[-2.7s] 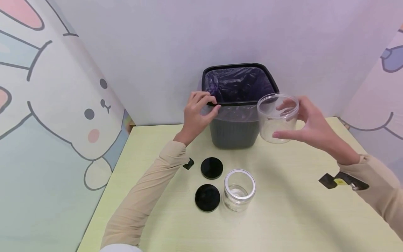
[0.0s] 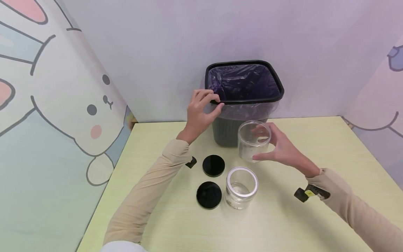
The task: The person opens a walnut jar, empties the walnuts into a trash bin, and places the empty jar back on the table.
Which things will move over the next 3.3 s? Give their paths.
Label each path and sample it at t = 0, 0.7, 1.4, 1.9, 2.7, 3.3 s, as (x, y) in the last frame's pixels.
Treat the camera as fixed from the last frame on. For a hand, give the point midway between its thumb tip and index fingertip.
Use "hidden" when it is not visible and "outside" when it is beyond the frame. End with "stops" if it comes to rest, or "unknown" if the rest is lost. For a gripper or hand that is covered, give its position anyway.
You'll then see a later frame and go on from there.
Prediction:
clear plastic jar: (254, 141) (248, 145) (244, 148) (242, 151) (242, 155) (242, 155)
right hand: (257, 144) (251, 147) (246, 151) (246, 153) (244, 158) (246, 158)

